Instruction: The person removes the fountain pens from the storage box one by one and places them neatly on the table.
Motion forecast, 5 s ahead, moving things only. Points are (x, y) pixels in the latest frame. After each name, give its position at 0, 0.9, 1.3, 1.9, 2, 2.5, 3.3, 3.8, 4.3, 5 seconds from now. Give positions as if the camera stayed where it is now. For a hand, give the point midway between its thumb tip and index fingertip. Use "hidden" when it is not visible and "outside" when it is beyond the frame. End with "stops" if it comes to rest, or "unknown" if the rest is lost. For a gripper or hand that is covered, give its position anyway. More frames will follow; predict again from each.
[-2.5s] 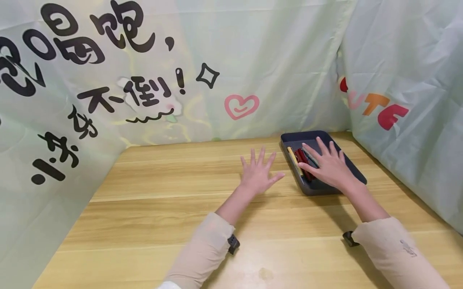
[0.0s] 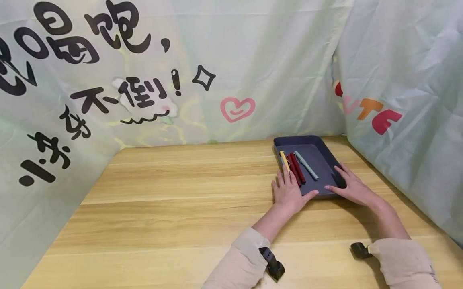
dark gray storage tray: (310, 166) (301, 167) (297, 168) (290, 168) (289, 168) (283, 168) (272, 169) (266, 169) (261, 170) (253, 170)
right hand: (336, 177) (327, 179) unknown

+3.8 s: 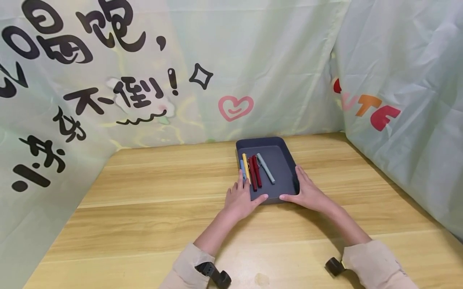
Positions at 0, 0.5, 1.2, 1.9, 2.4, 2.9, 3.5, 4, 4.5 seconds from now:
dark gray storage tray: (266, 169) (261, 169) (253, 169) (246, 170) (241, 170) (237, 171) (231, 172) (227, 174) (224, 177)
left hand: (260, 187) (254, 185) (243, 184) unknown

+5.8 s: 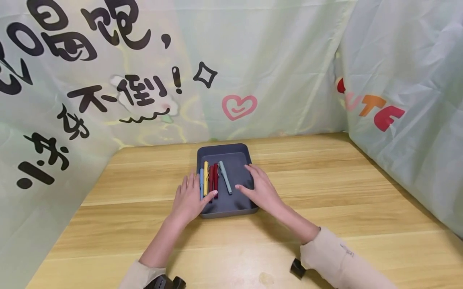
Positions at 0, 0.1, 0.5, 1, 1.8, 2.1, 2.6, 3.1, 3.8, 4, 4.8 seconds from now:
gray-green fountain pen: (226, 177) (226, 177) (226, 177) (225, 176) (227, 175) (227, 175) (225, 175) (225, 174) (225, 174) (225, 173) (235, 165)
right hand: (244, 177) (239, 177) (226, 180) (226, 183) (229, 184) (229, 183) (228, 181) (229, 179) (228, 179) (228, 178) (240, 171)

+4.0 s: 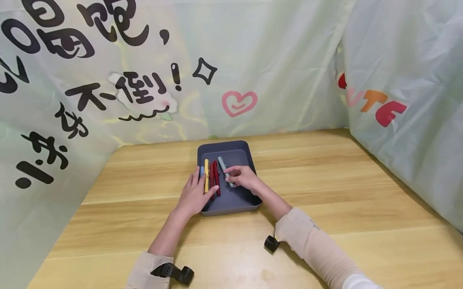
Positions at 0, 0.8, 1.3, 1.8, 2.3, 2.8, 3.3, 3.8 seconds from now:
gray-green fountain pen: (226, 171) (237, 163) (252, 160) (265, 162) (267, 170) stops
right hand: (228, 176) (241, 168) (257, 165) (269, 167) (272, 174) (272, 175) (271, 177) (269, 179)

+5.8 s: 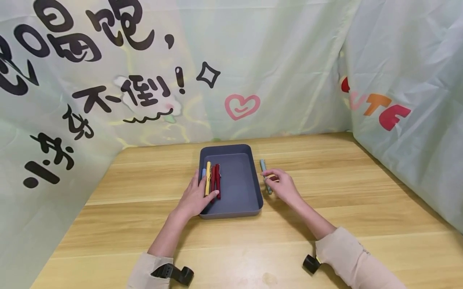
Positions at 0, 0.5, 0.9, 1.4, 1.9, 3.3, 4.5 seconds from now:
dark red fountain pen: (218, 181) (218, 181) (218, 181) (217, 180) (219, 181) (222, 179) (227, 179)
right hand: (267, 178) (246, 182) (228, 184) (220, 186) (221, 188) (224, 186) (229, 187)

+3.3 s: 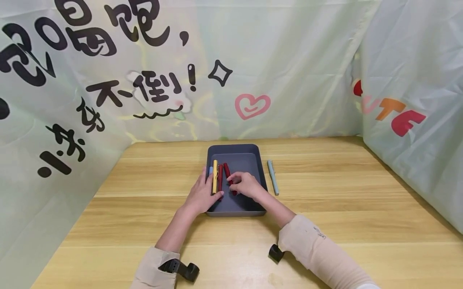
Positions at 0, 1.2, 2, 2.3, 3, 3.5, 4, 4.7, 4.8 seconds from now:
dark red fountain pen: (230, 178) (235, 178) (246, 172) (254, 168) (275, 167) (280, 171) (281, 175) stops
right hand: (232, 185) (237, 187) (248, 180) (257, 176) (278, 174) (285, 177) (286, 180) stops

